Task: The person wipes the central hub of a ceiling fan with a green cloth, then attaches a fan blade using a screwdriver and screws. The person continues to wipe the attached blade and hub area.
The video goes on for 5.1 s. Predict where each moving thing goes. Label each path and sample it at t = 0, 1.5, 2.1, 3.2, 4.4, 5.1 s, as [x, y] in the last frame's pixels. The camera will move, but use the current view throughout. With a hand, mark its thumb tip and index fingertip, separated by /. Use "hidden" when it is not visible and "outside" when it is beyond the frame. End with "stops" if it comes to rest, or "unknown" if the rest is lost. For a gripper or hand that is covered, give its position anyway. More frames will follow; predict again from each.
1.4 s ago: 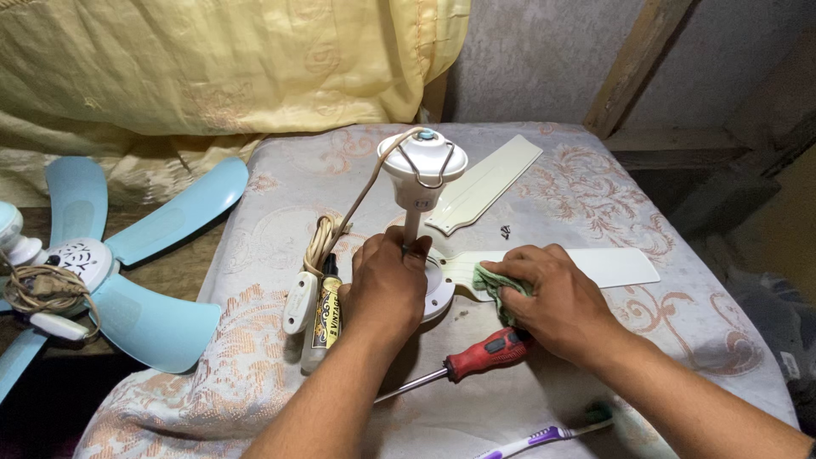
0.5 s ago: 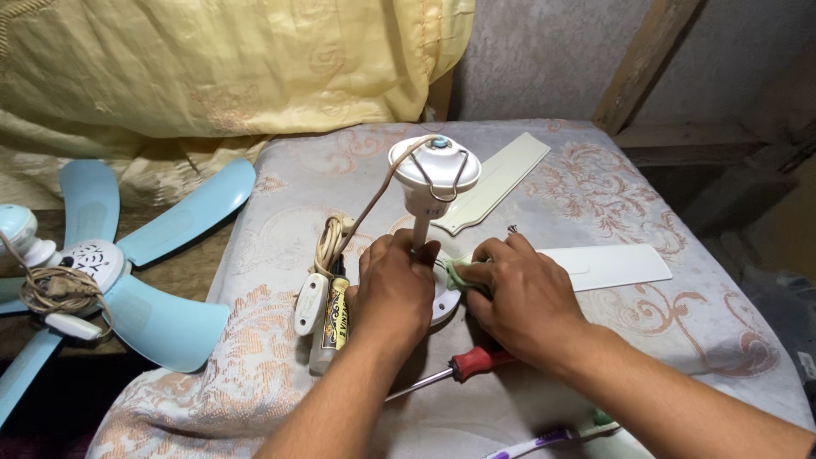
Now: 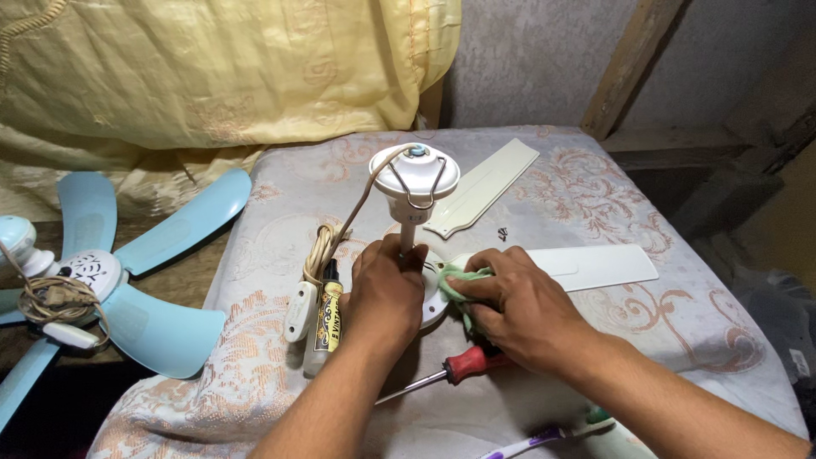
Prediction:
green cloth: [462, 286] [572, 262] [504, 275] [598, 273] [637, 264] [646, 281]
left hand: [416, 268]/[417, 253] [419, 261]/[417, 254] [419, 263]/[417, 251] [427, 260]/[413, 253] stops
right hand: [469, 309]/[446, 282] [576, 260]/[577, 253] [507, 266]/[504, 251] [604, 270]/[606, 261] [643, 257]/[652, 250] [652, 274]/[655, 266]

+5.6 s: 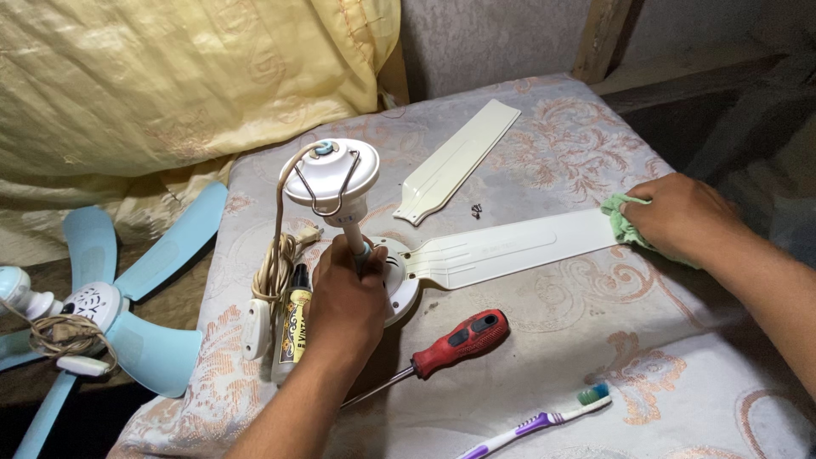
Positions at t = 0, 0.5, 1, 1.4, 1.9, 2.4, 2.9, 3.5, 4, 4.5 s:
green cloth: [625, 221] [599, 230] [530, 247] [603, 224] [556, 245] [509, 280] [650, 250] [510, 281] [445, 284] [419, 266]
left hand: [380, 258]/[369, 256] [379, 254]/[364, 256] [379, 252]/[364, 253] [380, 254]/[363, 256] [375, 256]/[364, 254] [374, 255]/[361, 250] [373, 257]/[361, 251] [372, 276]/[358, 247] stops
right hand: [627, 213]/[631, 205] [598, 221]/[598, 217] [531, 238]/[536, 230] [604, 214]/[607, 208] [558, 236]/[565, 227] [515, 279]/[518, 276] [642, 239]/[650, 233] [512, 270]/[514, 269] [447, 276]/[452, 271] [425, 257]/[428, 243]

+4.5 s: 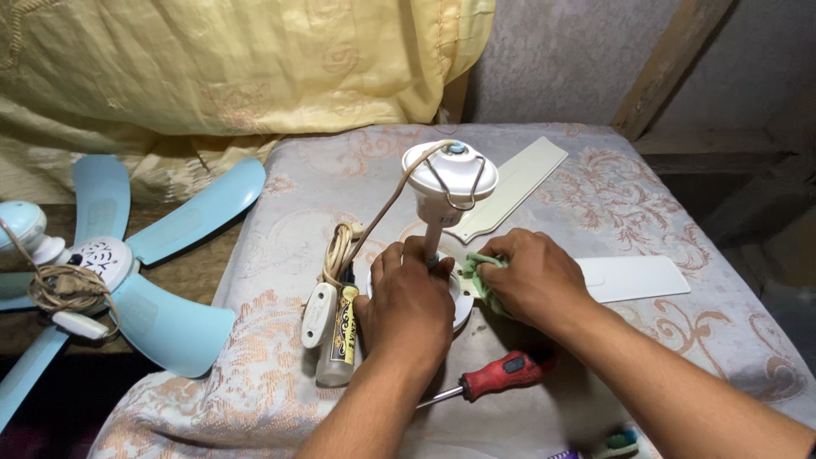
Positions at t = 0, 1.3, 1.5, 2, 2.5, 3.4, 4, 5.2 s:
green cloth: [486, 278] [563, 288] [578, 296] [584, 294] [591, 285] [633, 303] [633, 303] [588, 288]
white ceiling fan: [433, 260] [433, 266] [430, 270] [418, 234] [390, 234] [412, 252] [401, 266] [416, 270]
left hand: [441, 275]/[437, 254] [437, 267]/[426, 248] [430, 267]/[424, 253] [428, 230]/[399, 216] [394, 210]/[378, 218] [424, 230]/[404, 236] [416, 269]/[405, 260] [444, 264]/[431, 244]
right hand: [485, 270]/[486, 256] [555, 278]/[567, 263] [568, 283]/[581, 273] [575, 272]/[592, 262] [582, 282]/[599, 260] [460, 274]/[442, 253] [453, 272]/[452, 261] [582, 313]/[596, 267]

